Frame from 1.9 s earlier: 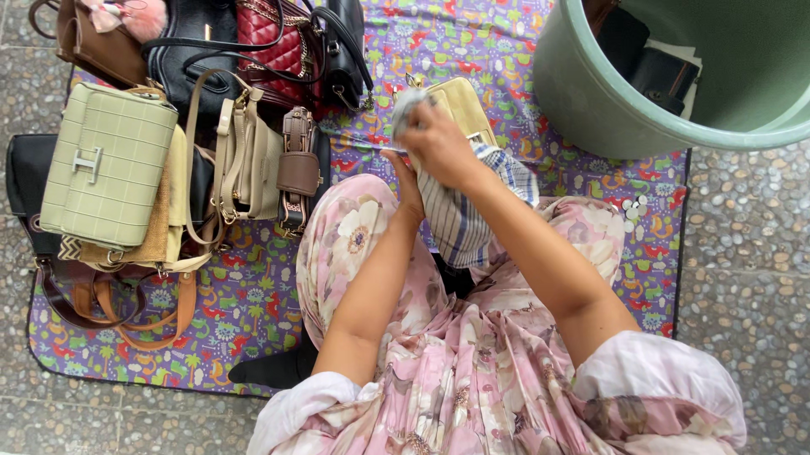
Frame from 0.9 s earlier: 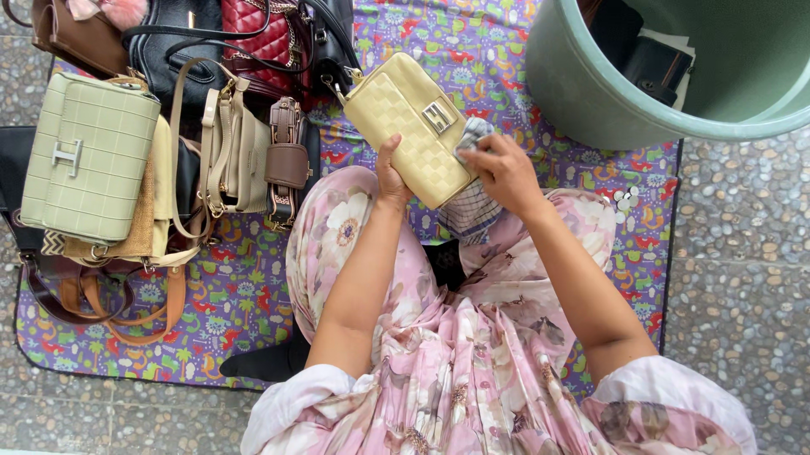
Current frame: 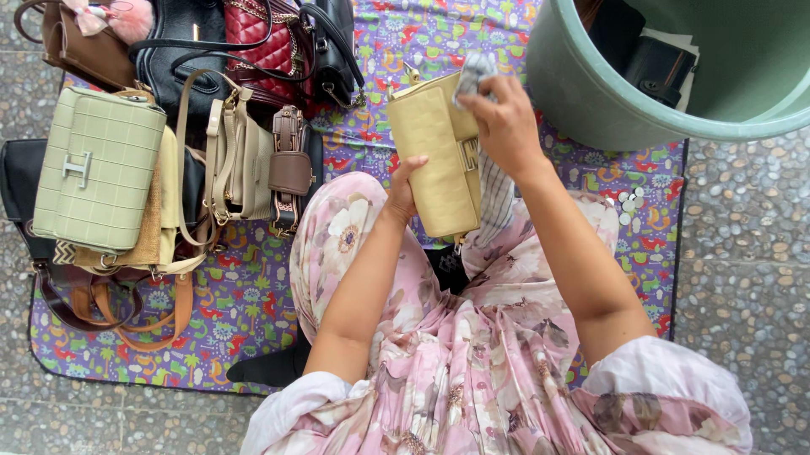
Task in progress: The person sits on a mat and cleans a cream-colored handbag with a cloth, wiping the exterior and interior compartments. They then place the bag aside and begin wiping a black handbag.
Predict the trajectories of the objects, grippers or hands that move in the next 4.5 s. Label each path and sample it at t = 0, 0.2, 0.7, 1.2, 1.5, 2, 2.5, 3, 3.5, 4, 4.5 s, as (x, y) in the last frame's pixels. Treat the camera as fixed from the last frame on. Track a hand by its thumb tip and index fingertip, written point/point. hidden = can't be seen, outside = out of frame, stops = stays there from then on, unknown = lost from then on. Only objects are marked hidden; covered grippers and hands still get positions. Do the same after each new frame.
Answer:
cream handbag with metal clasp: (438, 155) (437, 157) (413, 141) (428, 112) (406, 97) (391, 42) (393, 29) stops
black and brown wristlet pouch: (610, 30) (610, 30) (610, 30) (610, 30) (610, 30) (610, 30) (610, 30) (610, 30) (610, 30) outside hidden
left hand: (421, 158)/(445, 146) (423, 159)/(443, 149) (397, 139)/(409, 125) (446, 163)/(399, 118) (419, 137)/(381, 110) (403, 86)/(367, 55) (451, 69)/(409, 25) (671, 14)/outside (655, 2)/outside outside outside
right hand: (479, 112)/(463, 102) (480, 136)/(468, 125) (471, 137)/(489, 103) (448, 146)/(425, 141) (430, 129)/(425, 121) (408, 131)/(413, 110) (453, 110)/(460, 78) (678, 41)/(683, 24) (580, 46)/(582, 31) (589, 44)/(593, 22) outside

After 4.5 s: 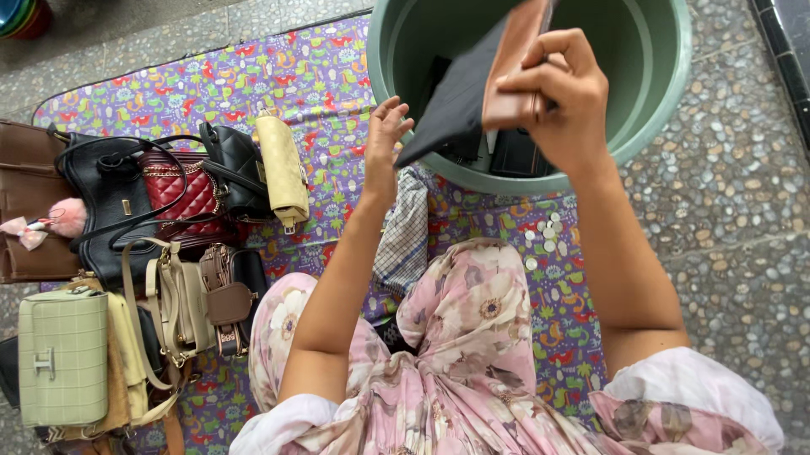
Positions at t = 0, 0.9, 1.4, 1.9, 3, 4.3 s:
checkered cleaning cloth: (404, 230) (404, 230) (404, 230) (404, 230) (356, 251) (393, 257)
black and brown wristlet pouch: (478, 86) (359, 254) (367, 254) (355, 277) (323, 265) (335, 268)
left hand: (393, 118)/(396, 104) (330, 267)/(340, 255) (340, 274)/(343, 259) (328, 280)/(332, 256) (337, 293)/(321, 267) (349, 302)/(337, 268)
right hand: (501, 98)/(503, 86) (396, 252)/(393, 234) (398, 255)/(395, 236) (396, 262)/(387, 254) (396, 259)/(372, 227) (385, 271)/(389, 242)

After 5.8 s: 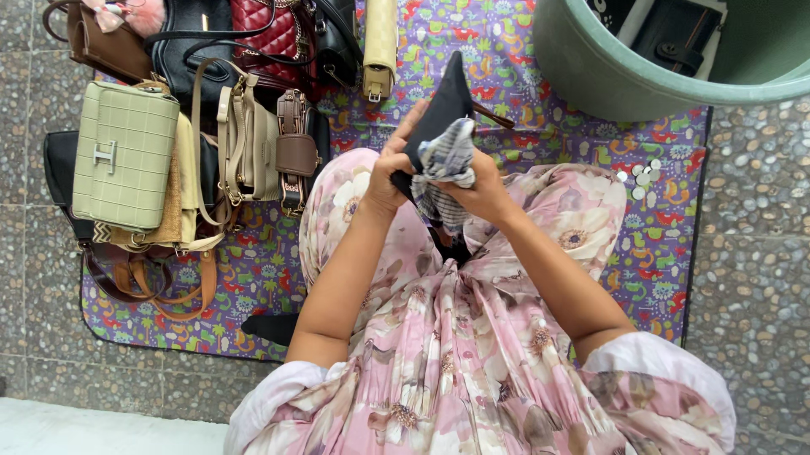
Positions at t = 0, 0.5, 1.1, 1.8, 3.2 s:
checkered cleaning cloth: (444, 167) (446, 166) (482, 124) (493, 155) (451, 129)
black and brown wristlet pouch: (443, 124) (463, 126) (469, 127) (468, 123) (437, 138)
left hand: (408, 170)/(427, 99) (423, 186)/(450, 114) (449, 203)/(463, 168) (444, 87)/(452, 86) (433, 154)/(432, 109)
right hand: (439, 179)/(443, 156) (438, 183)/(456, 149) (465, 118)/(467, 115) (469, 149)/(470, 129) (452, 127)/(451, 106)

